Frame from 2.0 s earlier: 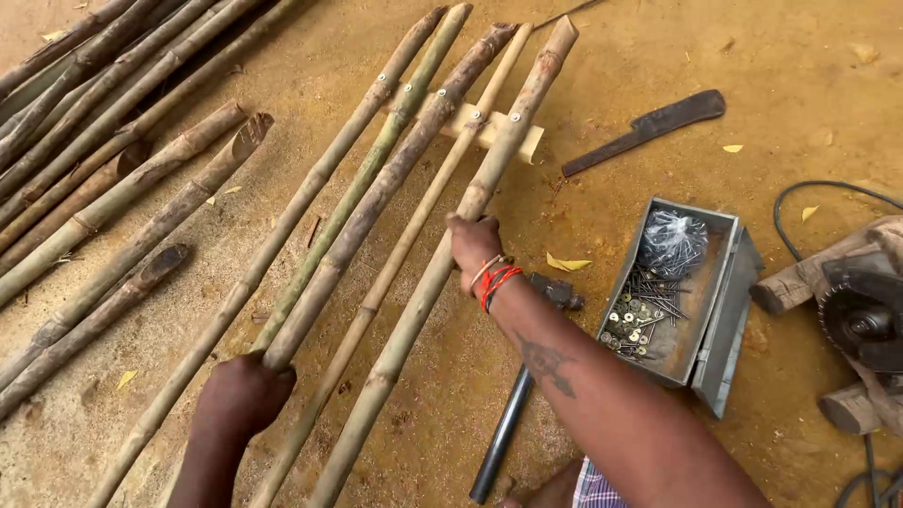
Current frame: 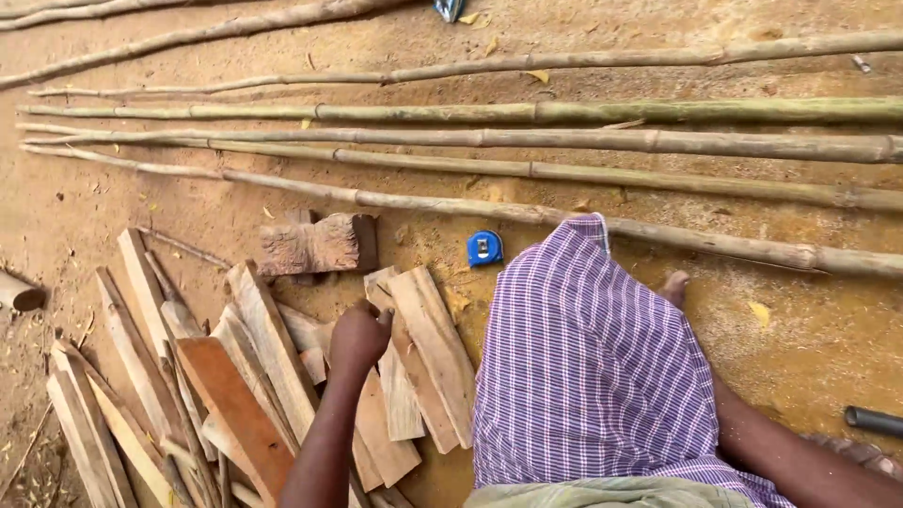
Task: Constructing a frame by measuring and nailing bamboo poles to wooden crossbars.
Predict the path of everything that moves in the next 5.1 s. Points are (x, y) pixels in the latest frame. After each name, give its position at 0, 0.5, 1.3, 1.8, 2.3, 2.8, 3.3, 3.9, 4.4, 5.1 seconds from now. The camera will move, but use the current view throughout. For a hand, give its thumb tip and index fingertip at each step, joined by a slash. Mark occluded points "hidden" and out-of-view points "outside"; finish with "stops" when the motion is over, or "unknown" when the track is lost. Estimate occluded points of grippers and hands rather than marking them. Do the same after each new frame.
bamboo pole frame with end crossbar: (564, 140) (564, 140) (564, 140) (726, 135) (733, 117) (737, 108) (731, 154) (724, 138) (723, 158) (719, 155)
short pale wooden plank: (436, 353) (427, 330) (870, 174) outside (869, 352) (784, 189) (787, 200) (797, 149) (793, 148) (787, 162)
left hand: (395, 312)/(375, 316) (463, 336)/(408, 318) (761, 169)/(734, 150) (690, 215)/(657, 176) (679, 176)/(659, 169) (678, 174)/(659, 166) (687, 111)/(682, 88) (670, 102)/(671, 81) (676, 119)/(673, 105) (532, 150)/(512, 155)

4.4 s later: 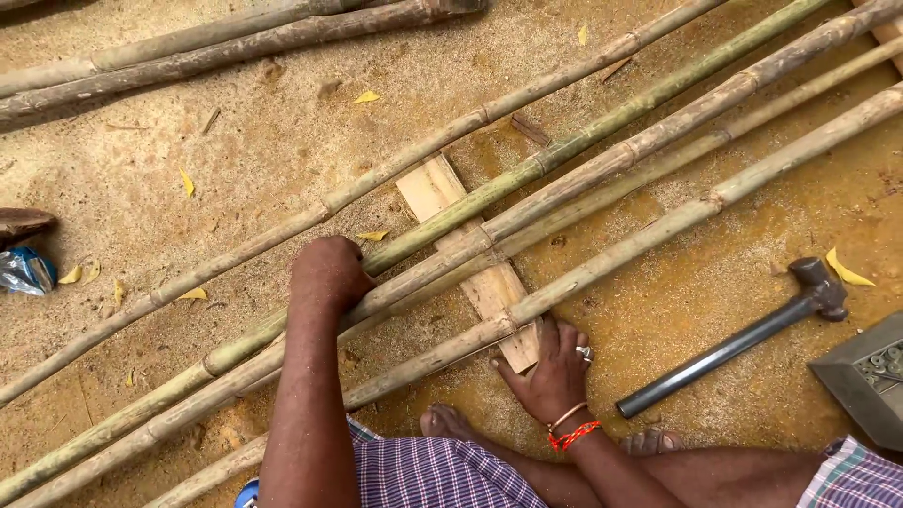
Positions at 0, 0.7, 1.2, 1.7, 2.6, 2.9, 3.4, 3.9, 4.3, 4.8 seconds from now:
bamboo pole frame with end crossbar: (437, 265) (429, 279) (422, 253) (422, 253) (376, 266) (360, 275) (379, 286) stops
short pale wooden plank: (470, 262) (478, 262) (476, 240) (458, 244) stops
blue tape measure: (248, 495) (248, 495) (262, 497) outside (611, 371) (585, 379) (537, 422) (491, 384) (455, 368) (449, 362)
left hand: (370, 282)/(359, 269) (244, 422)/(229, 432) outside/(255, 471) outside/(216, 497) (403, 373)/(388, 368) (397, 386)/(373, 360) (584, 445)/(554, 365) (507, 382)/(500, 366) (467, 368)/(465, 361) (467, 359)/(459, 356)
right hand: (497, 364)/(547, 311) (521, 370)/(539, 326) (513, 344)/(532, 313) (504, 403)/(537, 377) (613, 341)/(600, 346) (590, 357)/(584, 350) (550, 407)/(540, 400) (648, 324)/(626, 330) (753, 197)/(744, 211) (784, 160)/(782, 164)

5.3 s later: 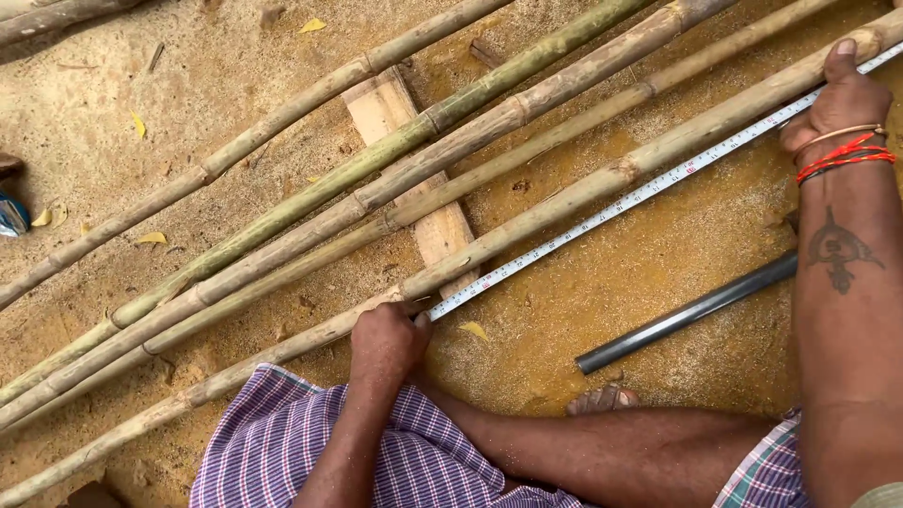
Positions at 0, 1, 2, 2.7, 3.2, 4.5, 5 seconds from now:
blue tape measure: (409, 322) (402, 338) (428, 370) (404, 382) (429, 383) hidden hidden
left hand: (421, 317)/(417, 312) (405, 328)/(399, 325) (449, 350)/(451, 347) (453, 333)/(402, 311) (454, 320)/(417, 323) unknown
right hand: (849, 37)/(825, 58) (776, 98)/(751, 97) (720, 214)/(749, 229) (450, 291)/(492, 248) (446, 301)/(489, 260) outside outside

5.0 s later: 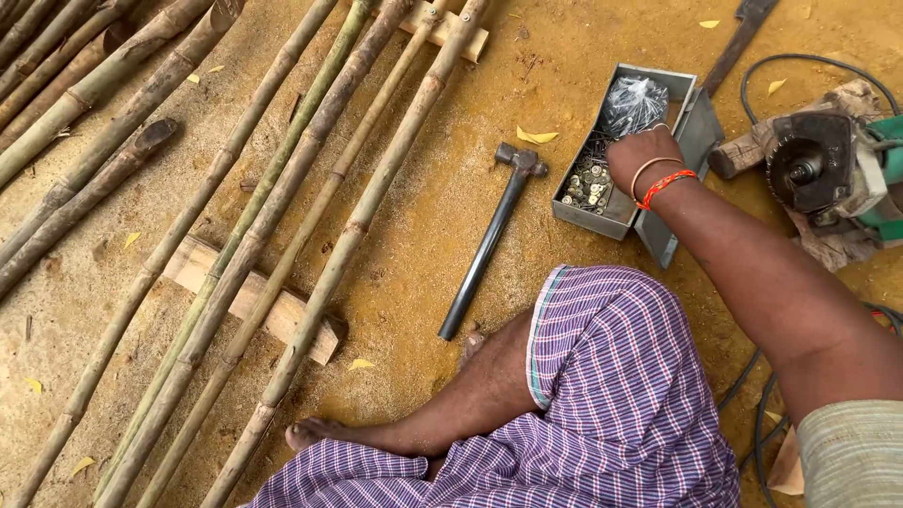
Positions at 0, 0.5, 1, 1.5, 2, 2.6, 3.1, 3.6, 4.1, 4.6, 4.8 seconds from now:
metal-handled hammer: (488, 240) (488, 240) (488, 240) (488, 240) (488, 240) (488, 240) (517, 217) (417, 331) (334, 365) (300, 328) (356, 370)
nail with washer: hidden hidden hidden (393, 383) (398, 374) (328, 338) (280, 313) (308, 318) (316, 318) stops
right hand: (626, 167)/(629, 173) (601, 184)/(598, 175) (586, 175)/(593, 166) (398, 376)/(397, 367) (410, 369)/(405, 362) (399, 311)/(388, 345) (490, 249)/(510, 246) (424, 367)/(430, 362) (355, 411)/(380, 412) (295, 451)/(323, 425) (373, 396)/(399, 395)

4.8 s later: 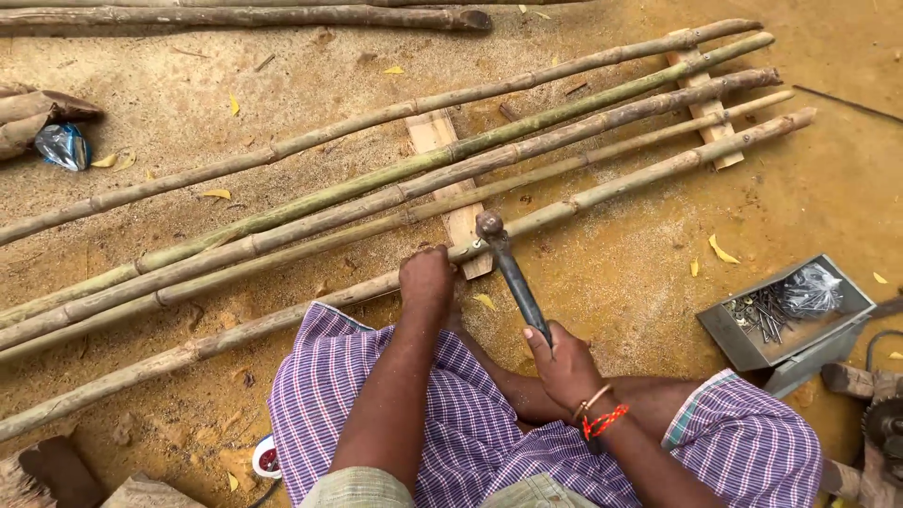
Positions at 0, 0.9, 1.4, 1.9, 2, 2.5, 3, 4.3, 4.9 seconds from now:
metal-handled hammer: (529, 310) (593, 278) (543, 333) (575, 306) (538, 324) (596, 357) stops
left hand: (447, 274)/(440, 265) (451, 277)/(443, 269) (456, 287)/(446, 281) (457, 290)/(449, 282) (454, 280)/(448, 271) (454, 277)/(444, 275) (443, 278)/(429, 261) (582, 328)/(596, 334) (570, 331)/(584, 321)
right hand: (535, 339)/(542, 354) (604, 329)/(586, 337) (543, 337)/(549, 353) (575, 340)/(574, 338) (549, 340)/(551, 355) (685, 321)/(685, 327) (769, 326)/(771, 332) (610, 343)/(608, 346) (596, 333)/(592, 328)

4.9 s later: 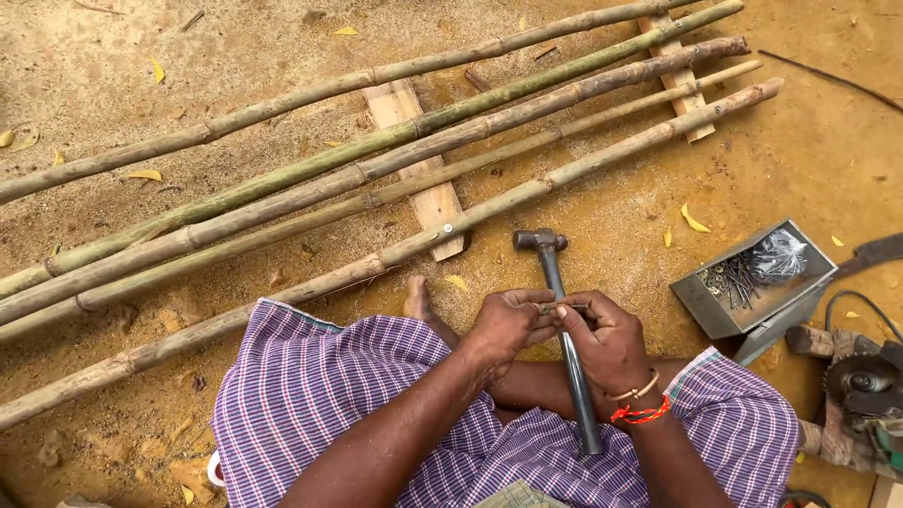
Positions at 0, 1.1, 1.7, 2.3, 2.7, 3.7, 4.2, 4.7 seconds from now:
metal-handled hammer: (567, 336) (571, 332) (540, 289) (508, 245) (498, 245) (669, 202) (784, 281) (494, 274)
nail with washer: (556, 306) (452, 192) (439, 175) (435, 167) (436, 158) (442, 196) stops
left hand: (536, 310)/(550, 298) (452, 208)/(451, 206) (434, 179)/(432, 184) (432, 182)/(432, 188) (435, 178)/(437, 184) (443, 261)/(379, 211) stops
right hand: (563, 312)/(559, 306) (550, 307)/(545, 300) (544, 306)/(534, 316) (508, 281)/(505, 305) (498, 274)/(498, 297) (588, 295)/(563, 292) (747, 293)/(683, 282) (509, 314)/(504, 333)

